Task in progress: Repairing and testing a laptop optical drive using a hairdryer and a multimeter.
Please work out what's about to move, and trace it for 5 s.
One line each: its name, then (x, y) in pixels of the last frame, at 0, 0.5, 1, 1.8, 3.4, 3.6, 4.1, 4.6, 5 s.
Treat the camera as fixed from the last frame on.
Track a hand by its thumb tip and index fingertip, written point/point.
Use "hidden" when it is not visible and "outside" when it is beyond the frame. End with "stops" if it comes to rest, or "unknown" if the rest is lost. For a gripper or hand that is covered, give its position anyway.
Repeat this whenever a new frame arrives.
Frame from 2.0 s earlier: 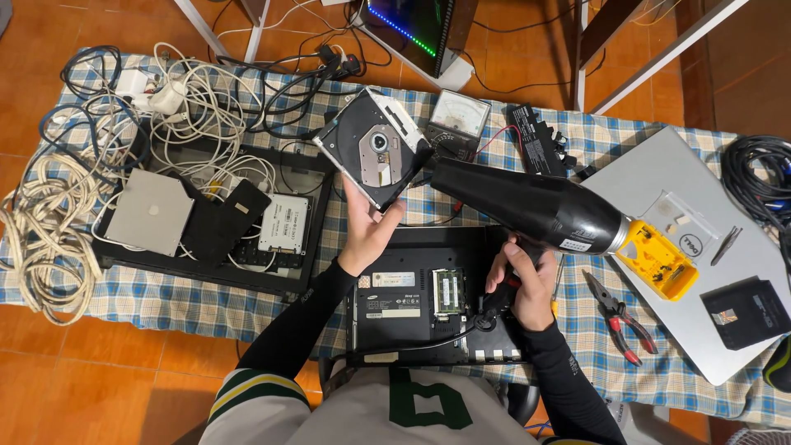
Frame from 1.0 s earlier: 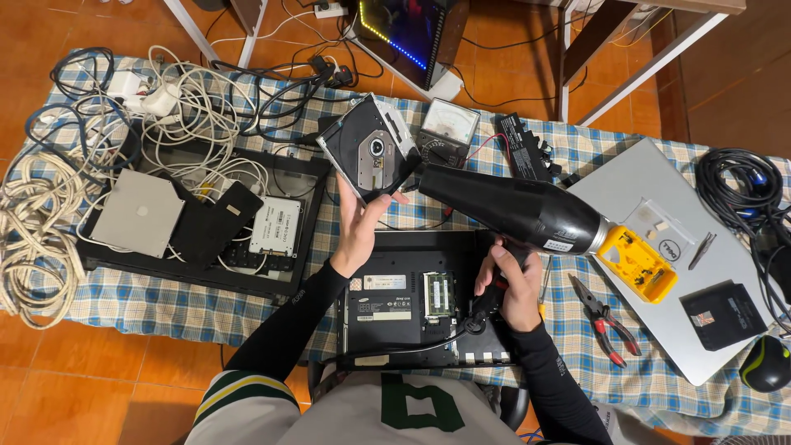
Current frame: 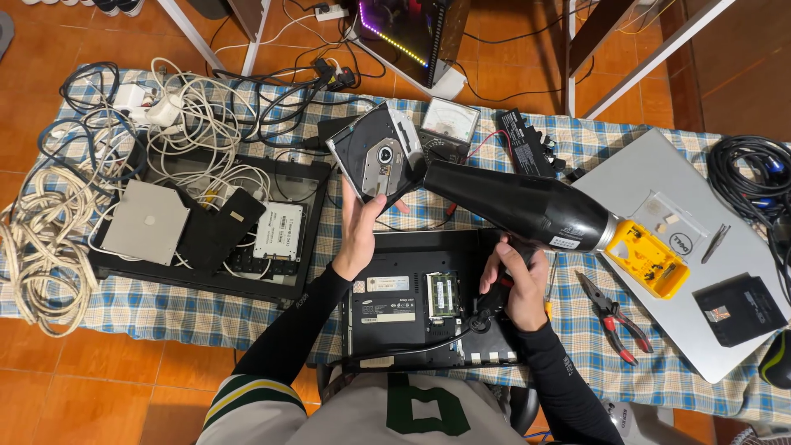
black hair dryer: (529, 205) (531, 203) (535, 202) (542, 202) (542, 205) (542, 206) (542, 206) (546, 202) (549, 203)
black and silver optical drive with exposed spindle: (378, 155) (381, 157) (386, 161) (401, 173) (408, 180) stops
left hand: (382, 197)/(363, 151) (383, 197)/(370, 153) (379, 194)/(376, 156) (372, 189)/(385, 169) (379, 191)/(398, 176) stops

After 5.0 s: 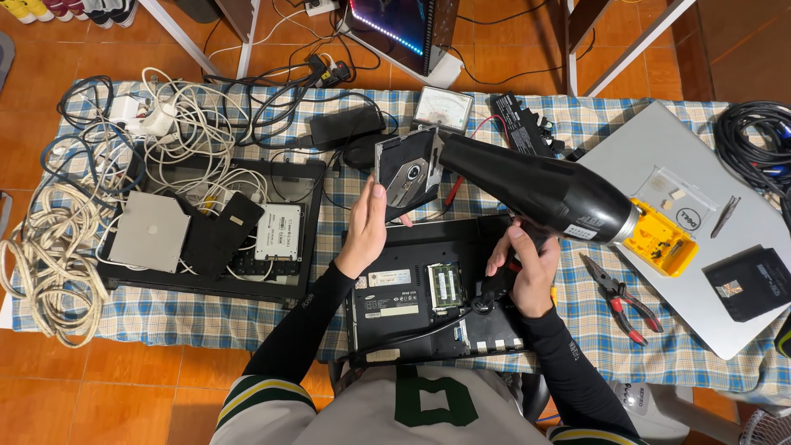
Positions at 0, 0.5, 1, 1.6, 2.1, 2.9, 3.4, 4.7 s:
black hair dryer: (546, 189) (555, 194) (514, 207) (514, 206) (523, 167) (451, 103) (385, 103) (266, 120)
black and silver optical drive with exposed spindle: (408, 172) (413, 165) (382, 129) (369, 124) (354, 137) (310, 123) (243, 129) (224, 89)
left hand: (381, 187)/(397, 170) (391, 187)/(396, 159) (361, 170)/(364, 137) (342, 166)/(346, 134) (321, 168)/(335, 133) (299, 156)/(300, 136) (279, 160)/(248, 151) (242, 141)/(227, 132)
right hand: (515, 229)/(510, 228) (514, 241)/(509, 237) (481, 257)/(477, 256) (472, 255)/(471, 251) (475, 223)/(474, 229) (409, 171)/(412, 173) (380, 115)/(384, 127) (542, 97)/(525, 87)

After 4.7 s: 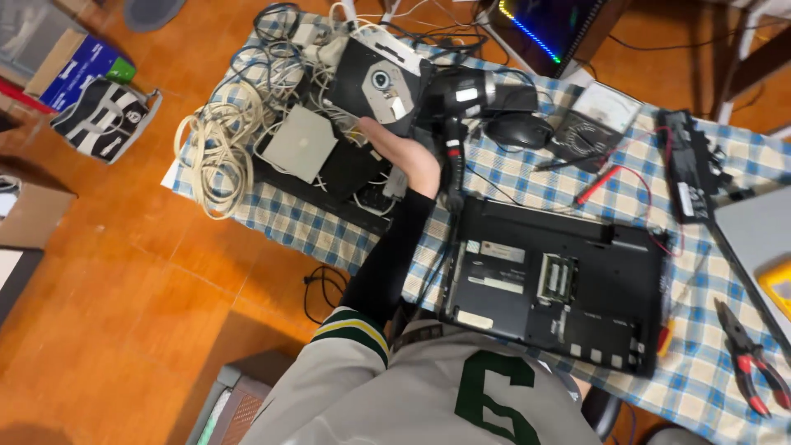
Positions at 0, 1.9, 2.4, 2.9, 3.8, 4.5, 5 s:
black and silver optical drive with exposed spindle: (378, 83) (435, 96) (461, 107) (498, 110) (601, 143) (505, 129) (496, 127)
left hand: (380, 129)/(364, 119) (414, 136)/(390, 119) (421, 138)/(410, 121) (446, 137)/(446, 113) (540, 184)/(534, 155) (442, 146)/(447, 130) (438, 146)/(437, 133)

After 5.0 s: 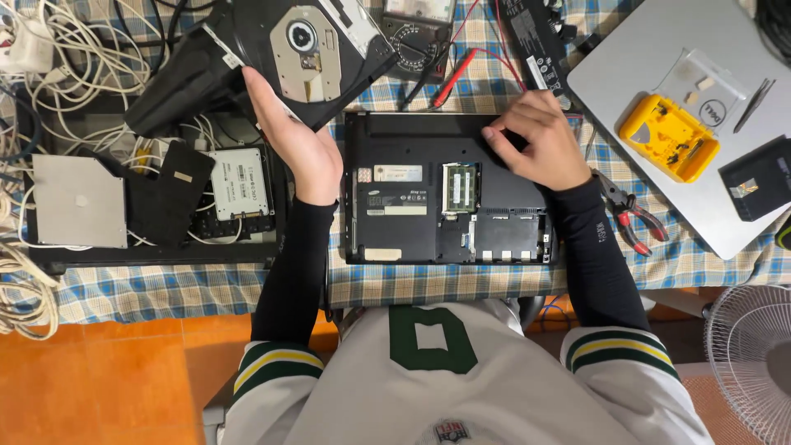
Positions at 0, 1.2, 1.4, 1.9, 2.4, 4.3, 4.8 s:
black and silver optical drive with exposed spindle: (304, 52) (436, 186) (446, 195) (441, 191) stops
red multimeter probe: (454, 79) (454, 79) (454, 79) (467, 91) (526, 76) hidden hidden
black multimeter probe: (423, 77) (423, 77) (423, 77) (423, 77) (443, 72) (393, 111) (394, 125)
left hand: (255, 89)/(255, 55) (408, 161)/(397, 150) (423, 163)/(418, 146) (424, 101)/(421, 82) (426, 91)/(432, 62) (381, 123)/(379, 111) (387, 128)/(390, 116)
right hand: (485, 135)/(496, 135) (472, 163)/(484, 161) (492, 133)/(495, 124) (488, 88)/(486, 81) (543, 98)/(536, 95) unknown

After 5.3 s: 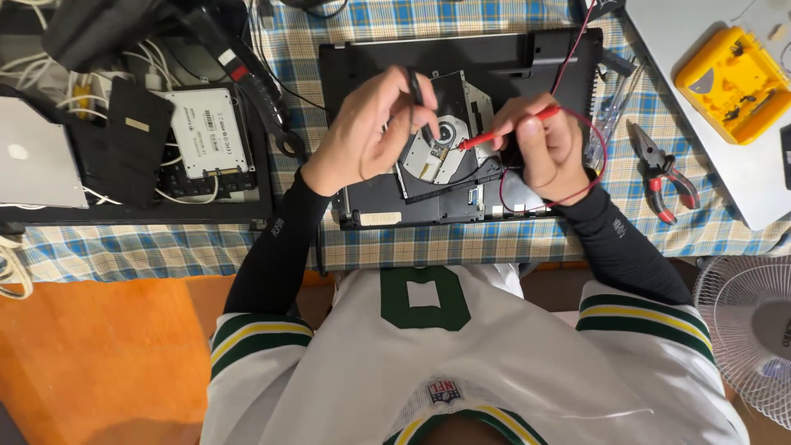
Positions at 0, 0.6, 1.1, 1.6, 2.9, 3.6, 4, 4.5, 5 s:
red multimeter probe: (504, 129) (486, 141) (486, 140) (496, 135) (492, 148) (498, 147) (500, 147) (502, 132) (493, 131)
black multimeter probe: (418, 94) (434, 131) (436, 134) (439, 136) (433, 143) (436, 142) (438, 143) (431, 122) (424, 123)
left hand: (424, 110)/(424, 103) (433, 146)/(426, 125) (438, 146)/(438, 129) (444, 139)/(442, 129) (441, 149)/(438, 140) (442, 149)/(442, 139) (437, 144)/(439, 139) (421, 124)/(425, 134) (417, 128)/(419, 140)
right hand: (524, 122)/(510, 128) (495, 143)/(490, 140) (493, 138)/(484, 141) (506, 131)/(490, 132) (497, 144)/(490, 144) (484, 149)/(476, 149) (485, 148)/(478, 148) (483, 132)/(478, 137) (469, 139)/(472, 135)

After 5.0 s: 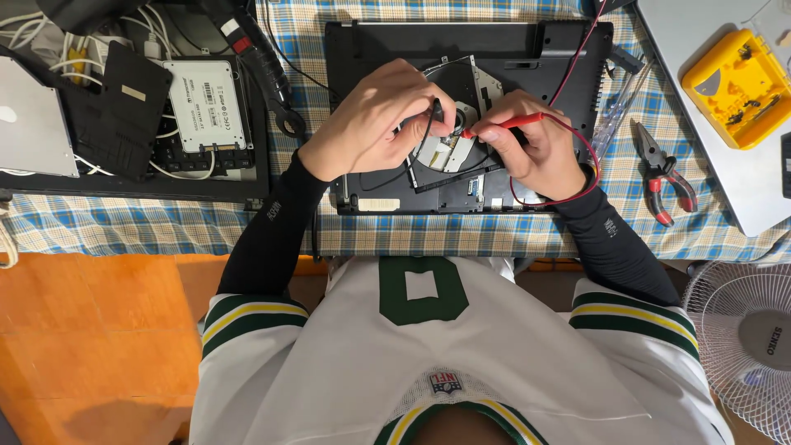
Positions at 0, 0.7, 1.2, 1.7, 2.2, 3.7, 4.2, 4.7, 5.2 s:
red multimeter probe: (504, 124) (503, 134) (497, 140) (499, 146) (499, 150) (494, 152) (495, 152) (494, 155) (495, 149)
black multimeter probe: (436, 111) (441, 117) (443, 127) (447, 131) (444, 136) (437, 131) stops
left hand: (427, 118)/(429, 130) (430, 123)/(435, 135) (441, 135)/(447, 135) (442, 146)/(449, 127) (443, 147)/(448, 145) (434, 142)/(433, 143) (435, 144)/(433, 145) (437, 147)/(441, 146) (431, 145)/(435, 149)
right hand: (479, 132)/(482, 127) (482, 142)/(483, 139) (479, 143)/(479, 143) (478, 146)/(481, 147) (480, 150)/(478, 151) (474, 158)/(471, 155) stops

